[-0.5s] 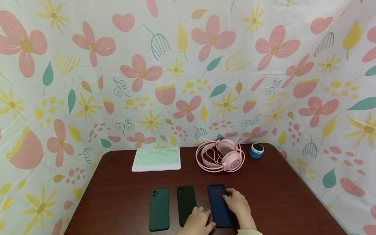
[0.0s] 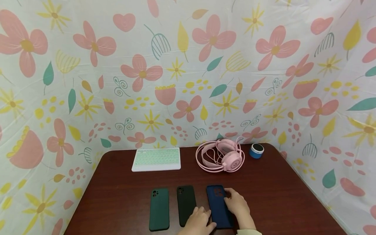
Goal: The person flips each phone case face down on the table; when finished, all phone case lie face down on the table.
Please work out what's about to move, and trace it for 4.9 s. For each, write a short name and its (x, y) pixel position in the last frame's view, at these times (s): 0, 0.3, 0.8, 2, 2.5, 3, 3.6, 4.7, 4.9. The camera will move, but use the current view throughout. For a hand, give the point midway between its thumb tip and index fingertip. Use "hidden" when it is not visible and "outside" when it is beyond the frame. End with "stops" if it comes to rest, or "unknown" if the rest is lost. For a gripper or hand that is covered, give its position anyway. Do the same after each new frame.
blue phone case: (219, 206) (219, 206) (218, 204) (217, 203) (216, 203) stops
left hand: (220, 220) (221, 220) (220, 215) (221, 210) (222, 210) stops
right hand: (231, 195) (231, 194) (231, 194) (228, 194) (226, 194) (222, 195) (220, 195) (221, 185) (221, 184)

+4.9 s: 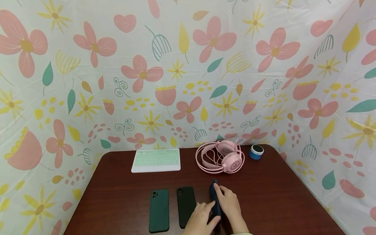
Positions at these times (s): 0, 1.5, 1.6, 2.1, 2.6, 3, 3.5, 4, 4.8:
left hand: (224, 209) (224, 219) (224, 219) (222, 217) (221, 214) (221, 213) (218, 212) (217, 214) (216, 216)
right hand: (221, 185) (228, 187) (228, 186) (229, 185) (228, 185) (228, 185) (226, 186) (224, 191) (225, 195)

